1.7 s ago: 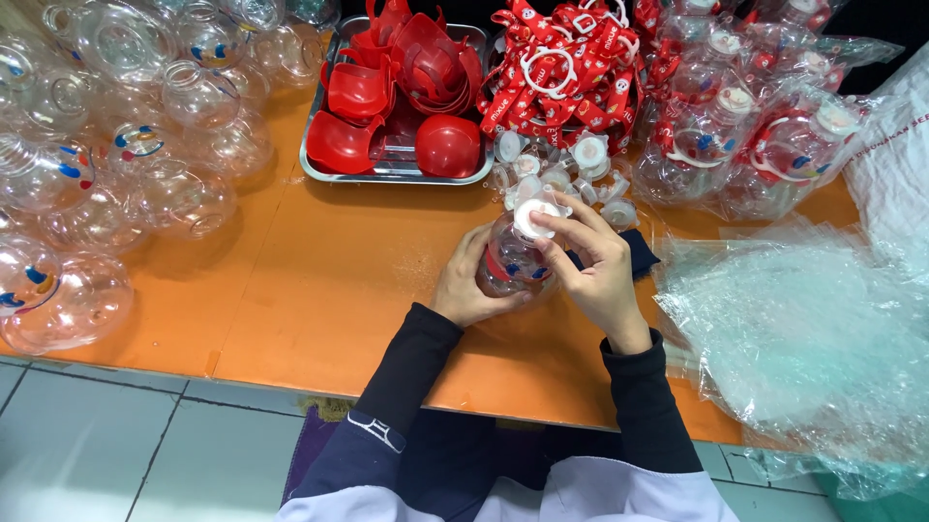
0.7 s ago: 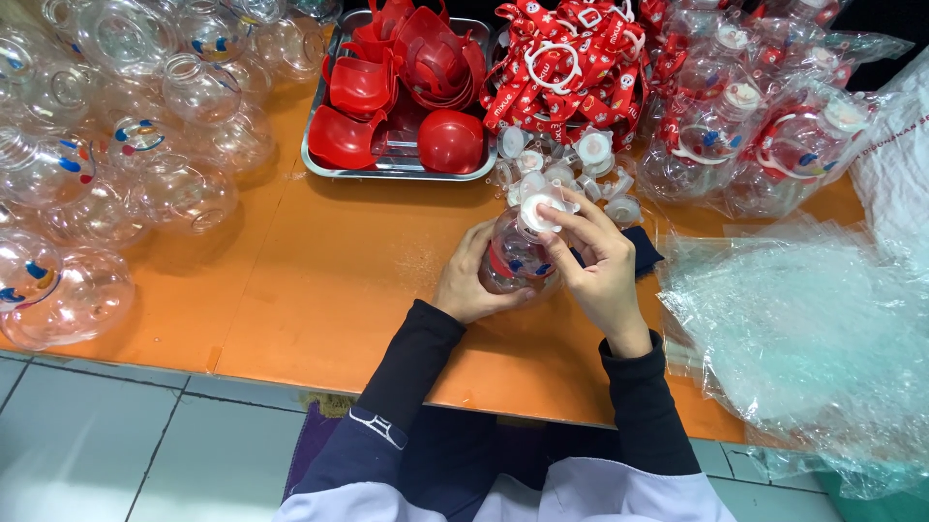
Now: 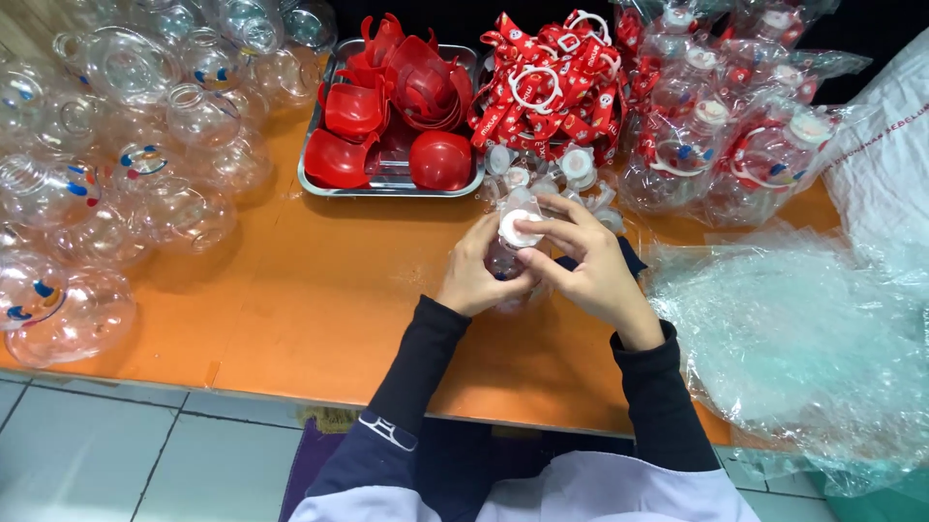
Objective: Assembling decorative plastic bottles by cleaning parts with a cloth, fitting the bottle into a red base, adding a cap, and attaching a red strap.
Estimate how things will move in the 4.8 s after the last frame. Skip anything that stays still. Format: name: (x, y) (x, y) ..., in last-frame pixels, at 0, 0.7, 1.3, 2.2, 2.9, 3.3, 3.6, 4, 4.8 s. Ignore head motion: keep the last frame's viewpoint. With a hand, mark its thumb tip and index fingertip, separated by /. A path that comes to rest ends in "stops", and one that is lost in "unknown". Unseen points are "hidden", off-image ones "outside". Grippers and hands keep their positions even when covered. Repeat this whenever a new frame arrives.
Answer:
left hand: (540, 277)/(517, 211) (543, 256)/(526, 223) (539, 261)/(523, 224) (545, 267)/(521, 220) (547, 272)/(521, 222) (540, 263)/(521, 216) stops
right hand: (520, 254)/(519, 220) (531, 241)/(518, 198) (528, 248)/(519, 205) (505, 243)/(533, 210) (503, 224)/(551, 216) (502, 256)/(525, 182) (524, 252)/(517, 202) (499, 256)/(550, 222) (521, 256)/(532, 211)

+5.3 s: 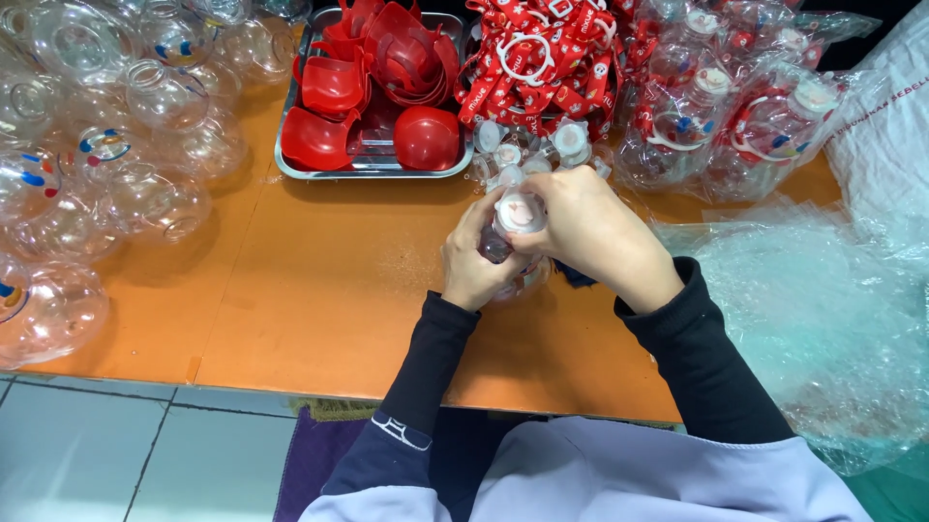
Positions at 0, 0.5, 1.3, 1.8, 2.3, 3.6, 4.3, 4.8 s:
left hand: (531, 249)/(505, 188) (530, 249)/(508, 206) (531, 250)/(507, 208) (533, 253)/(504, 190) (533, 249)/(507, 202) stops
right hand: (506, 237)/(524, 192) (508, 238)/(524, 198) (506, 240)/(522, 190) (508, 244)/(526, 197) (497, 249)/(534, 202) (519, 237)/(504, 172) (516, 242)/(507, 179) (484, 242)/(540, 210)

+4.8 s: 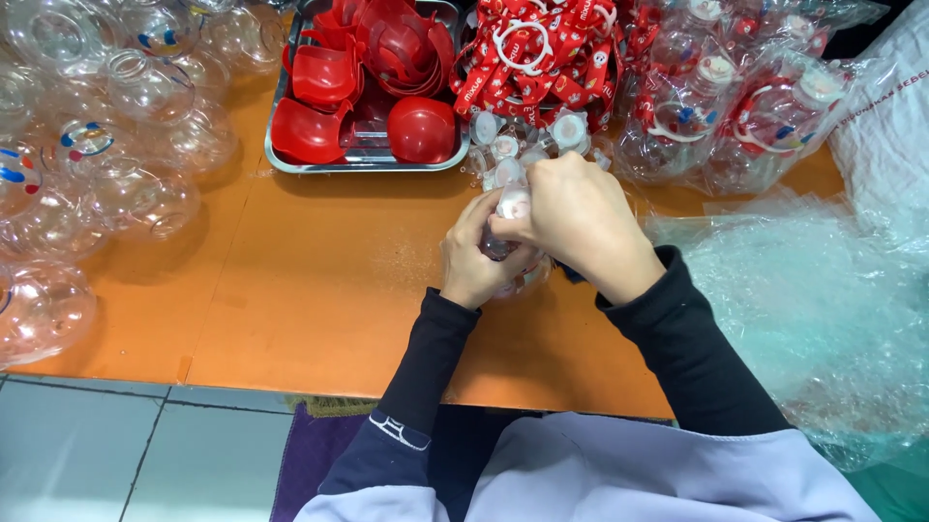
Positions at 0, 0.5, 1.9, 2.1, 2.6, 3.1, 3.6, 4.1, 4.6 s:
white and clear bottle cap: (515, 207) (512, 220) (517, 206) (511, 205) (569, 131) (550, 178) (553, 207) stops
white and clear bottle cap: hidden hidden hidden hidden hidden hidden (597, 199) (539, 207) (510, 215)
left hand: (536, 245)/(512, 193) (534, 242)/(511, 199) (533, 242)/(512, 195) (534, 242)/(512, 192) (536, 242)/(516, 199) (534, 239)/(511, 200) (538, 254)/(489, 189) (539, 261)/(497, 201) (520, 238)/(499, 193)
right hand: (482, 234)/(540, 200) (474, 189)/(550, 196) (503, 227)/(512, 189) (485, 227)/(524, 191) (562, 156)/(559, 92) (532, 202)/(540, 141) (618, 192)/(613, 187) (553, 188)/(540, 181) (514, 195)/(493, 158)

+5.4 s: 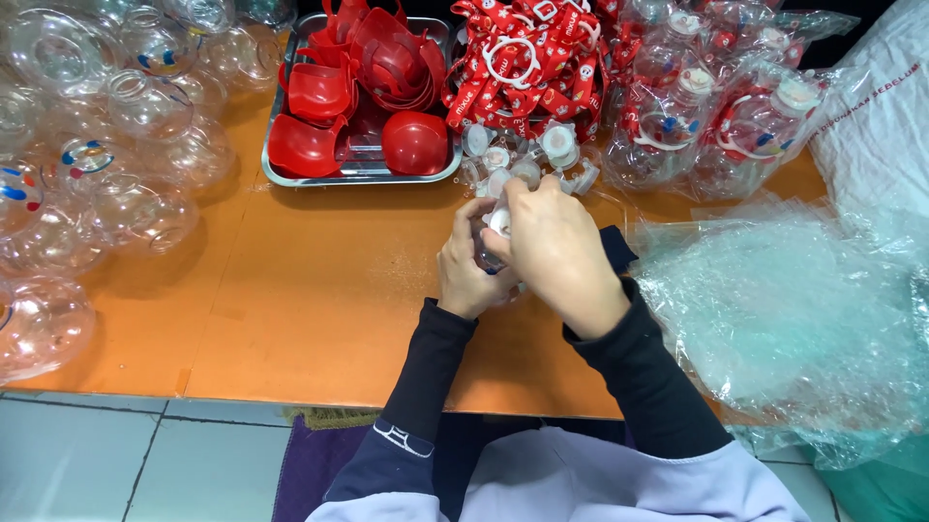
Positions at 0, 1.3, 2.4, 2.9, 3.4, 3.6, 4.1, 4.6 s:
left hand: (530, 267)/(489, 203) (532, 265)/(486, 199) (535, 282)/(480, 201) (519, 279)/(485, 213) (531, 293)/(477, 221) (529, 291)/(473, 220) (520, 279)/(458, 217) (520, 279)/(459, 215)
right hand: (485, 231)/(515, 199) (499, 252)/(492, 183) (569, 223)/(574, 202) (549, 242)/(576, 207) (563, 192)/(604, 164) (540, 179)/(562, 144) (523, 154)/(531, 134) (532, 136)/(537, 123)

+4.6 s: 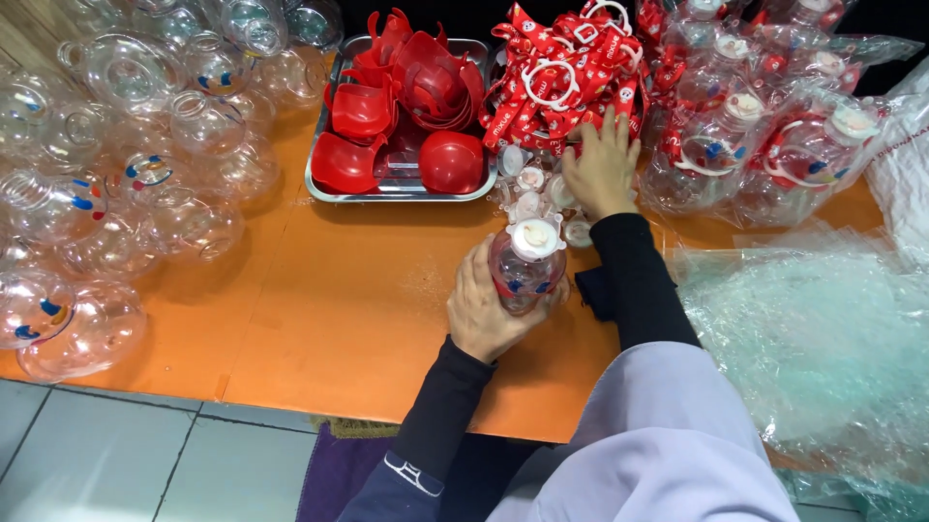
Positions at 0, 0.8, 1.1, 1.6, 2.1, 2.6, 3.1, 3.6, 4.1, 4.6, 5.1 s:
red printed strap with white rings: (536, 97) (536, 97) (522, 102) (521, 105) (516, 37) (460, 150) (445, 213) (371, 240) (423, 237) (347, 290) (375, 275)
red printed strap with white rings: (615, 116) (604, 164) (611, 161) (613, 170) stops
small clear plastic cap: hidden hidden hidden hidden hidden hidden hidden (457, 238) (441, 242) (430, 245) (495, 225)
left hand: (553, 300)/(493, 234) (476, 221)/(461, 204) (504, 151)/(498, 138) (501, 138)/(489, 127) (462, 32)/(476, 21) (380, 146)/(401, 135) (372, 199)/(391, 204) (257, 222)/(279, 217) (378, 180)/(385, 196) (430, 250)/(410, 251) (488, 239)/(500, 215)
right hand: (568, 154)/(572, 141) (587, 181)/(596, 159) (583, 196)/(600, 169) (579, 200)/(602, 173) (577, 207)/(601, 175) (592, 205)/(590, 177) (601, 185)/(528, 191) (585, 209)/(520, 213) (588, 205)/(519, 210) (599, 203)/(532, 208) (574, 205)/(521, 207)

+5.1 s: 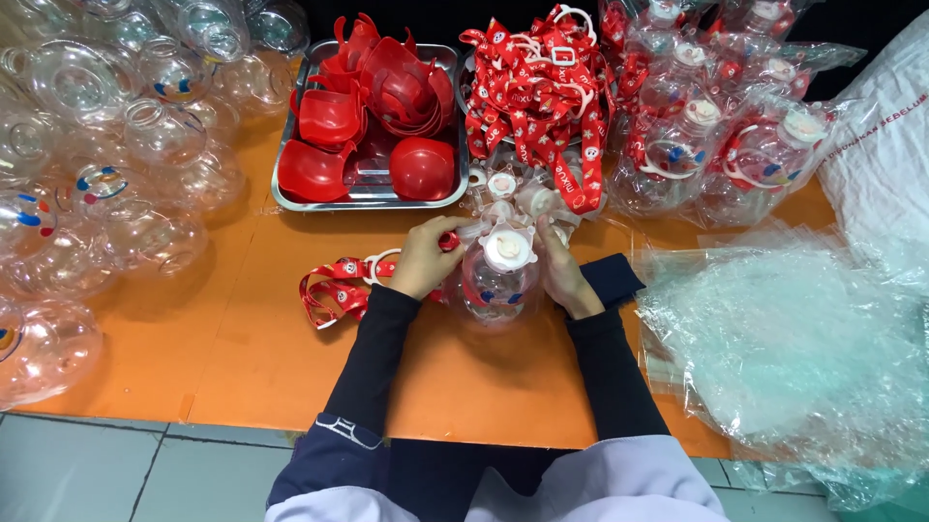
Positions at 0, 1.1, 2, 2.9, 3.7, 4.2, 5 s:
red printed strap with white rings: (348, 284) (366, 256) (463, 302) (446, 346) (457, 365) (443, 290) (431, 156)
left hand: (463, 245)/(475, 221) (356, 217)/(378, 204) (485, 295)/(491, 256) (479, 379)/(487, 372) (458, 346)/(444, 307) (378, 203)/(372, 196) (400, 115)/(402, 101)
right hand: (547, 210)/(495, 212) (567, 209)/(555, 191) (470, 338)/(506, 298) (478, 343)/(473, 350) (479, 355)/(466, 346) (467, 287)/(461, 247) (447, 102)/(466, 94)

